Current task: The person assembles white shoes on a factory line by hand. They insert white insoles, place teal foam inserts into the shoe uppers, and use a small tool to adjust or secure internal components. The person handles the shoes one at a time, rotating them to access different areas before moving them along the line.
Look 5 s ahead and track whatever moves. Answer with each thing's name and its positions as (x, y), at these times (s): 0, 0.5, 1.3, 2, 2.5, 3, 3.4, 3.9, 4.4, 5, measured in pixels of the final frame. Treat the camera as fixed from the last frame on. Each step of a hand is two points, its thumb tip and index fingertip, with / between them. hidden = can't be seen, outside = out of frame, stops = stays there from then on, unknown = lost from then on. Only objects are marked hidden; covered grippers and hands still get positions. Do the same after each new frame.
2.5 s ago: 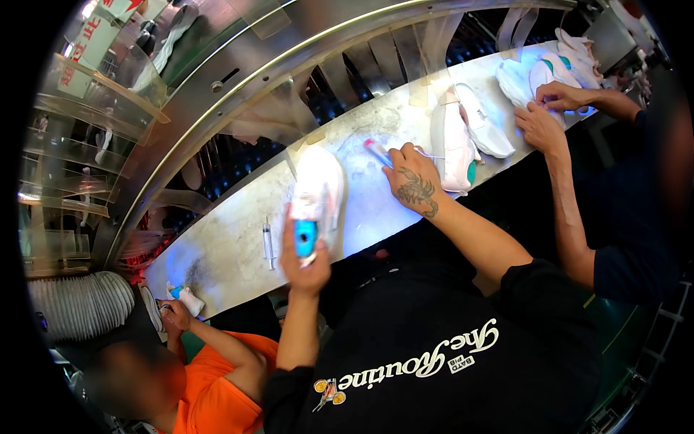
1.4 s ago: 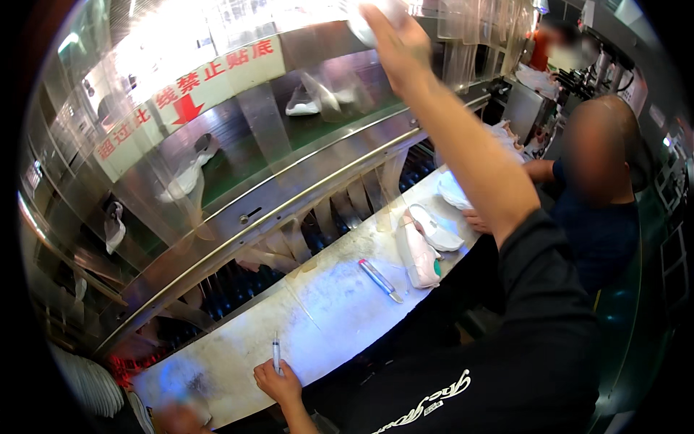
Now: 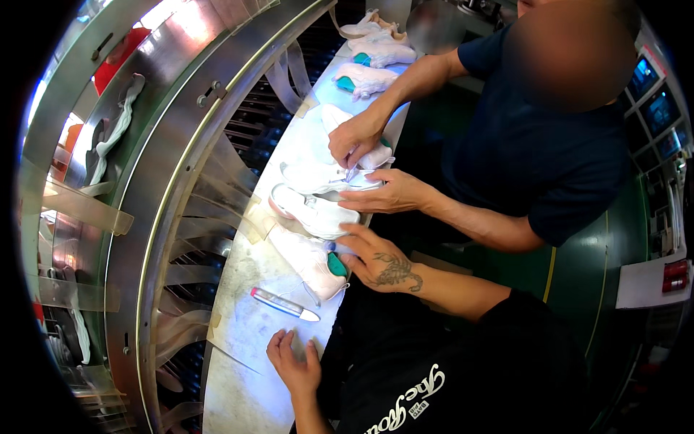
clear plastic syringe: hidden (367, 226) (408, 215) (308, 286) (297, 345) (299, 394) (293, 397) (292, 400) (289, 398) (274, 377)
white shoe sole: (323, 177) (323, 177) (348, 197) (246, 402) (256, 410) (256, 413) (259, 409) stops
pale pink shoe upper on teal last: (343, 128) (343, 128) (363, 148) (240, 358) (245, 373) stops
left hand: (307, 345)/(291, 334) (335, 235)/(324, 215) (351, 168)/(341, 171) (253, 381)/(245, 378) (286, 402)/(275, 400) (288, 398)/(283, 400) (295, 392)/(290, 395) stops
right hand: (346, 260)/(340, 241) (371, 238)/(365, 219) (404, 232)/(398, 215) (314, 294)/(313, 278) (310, 347)/(300, 340) (313, 398)/(301, 390) (301, 392)/(290, 389) (295, 384)/(289, 382) (289, 382)/(294, 381) (283, 359)/(278, 361)

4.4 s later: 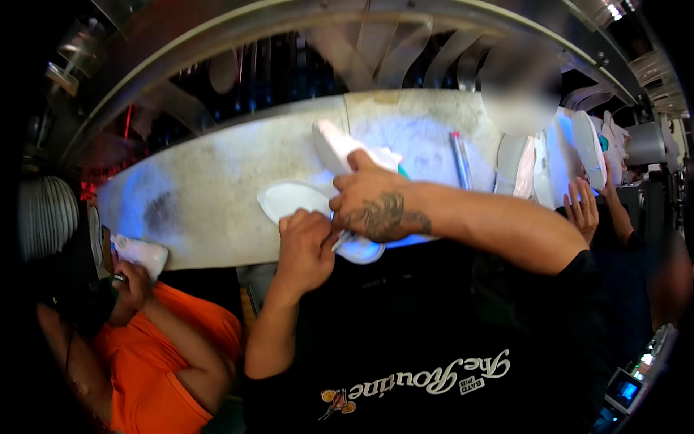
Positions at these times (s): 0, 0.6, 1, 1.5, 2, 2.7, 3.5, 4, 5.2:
clear plastic syringe: (342, 239) (375, 206) (373, 200) (380, 194) (411, 183) (538, 208) (486, 191) (561, 203) (564, 211)
white shoe sole: (314, 215) (322, 223) (326, 220) (318, 222) (320, 198) (433, 165) (371, 192) (489, 172) (531, 170)
pale pink shoe upper on teal last: (354, 154) (354, 154) (354, 154) (354, 154) (375, 154) (520, 158) (432, 143) (540, 142) (550, 144)
left hand: (334, 238)/(336, 235) (339, 238)/(338, 238) (339, 241)/(337, 234) (316, 253)/(301, 241) (308, 200)/(296, 207) (433, 172)/(433, 151) (365, 182)/(367, 182) (483, 170)/(476, 174) (445, 187)/(433, 178)
right hand: (358, 225)/(359, 229) (392, 202)/(386, 198) (387, 195)/(381, 195) (391, 190)/(374, 188) (389, 206)/(411, 150) (521, 207)/(516, 184) (463, 198)/(449, 170) (540, 190)/(543, 170) (544, 196)/(574, 179)

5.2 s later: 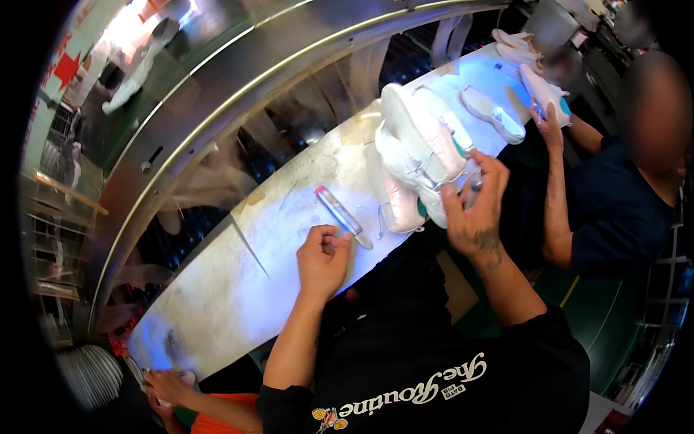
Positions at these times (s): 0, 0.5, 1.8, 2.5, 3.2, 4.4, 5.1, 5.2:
clear plastic syringe: (473, 189) (348, 196) (363, 211) stops
pale pink shoe upper on teal last: (169, 375) (169, 375) (236, 263) (262, 160) hidden hidden hidden hidden
pale pink shoe upper with grey underside: hidden hidden hidden hidden hidden (243, 309) (261, 322) (263, 321)
left hand: (348, 234)/(335, 231) (311, 221)/(298, 206) (211, 279)/(202, 266) (276, 163)/(267, 175) (265, 216)/(264, 211) (272, 338)/(241, 338) (253, 283)/(242, 273) (251, 282)/(243, 273)
right hand: (438, 191)/(466, 150) (357, 213)/(334, 191) (325, 222)/(312, 188) (330, 274)/(317, 249) (289, 131)/(256, 96) (339, 305)/(323, 305) (301, 271)/(288, 253) (305, 266)/(292, 248)

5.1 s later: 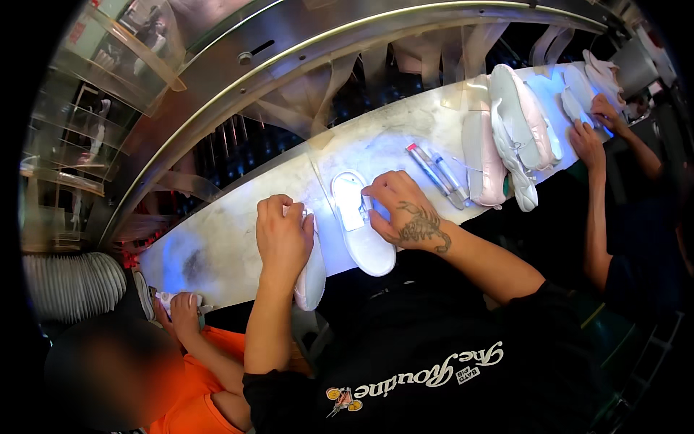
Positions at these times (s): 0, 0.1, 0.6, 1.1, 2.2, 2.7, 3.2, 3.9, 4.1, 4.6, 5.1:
pale pink shoe upper with grey underside: (308, 264) (310, 263) (309, 265) (308, 267) (317, 262) stops
left hand: (311, 221)/(303, 208) (310, 219)/(304, 208) (335, 234)/(336, 226) (338, 232)/(338, 226) (346, 223)/(346, 215) (338, 217)/(338, 209) (332, 217)/(333, 211) stops
right hand: (371, 219)/(363, 197) (376, 215)/(368, 193) (372, 215)/(363, 207) (376, 216)/(366, 207) (363, 218)/(364, 205) (357, 217)/(352, 210) (355, 212)/(351, 209) (352, 213)/(353, 208) (356, 215)/(355, 207) (352, 215)/(351, 212) (354, 217)/(353, 214)

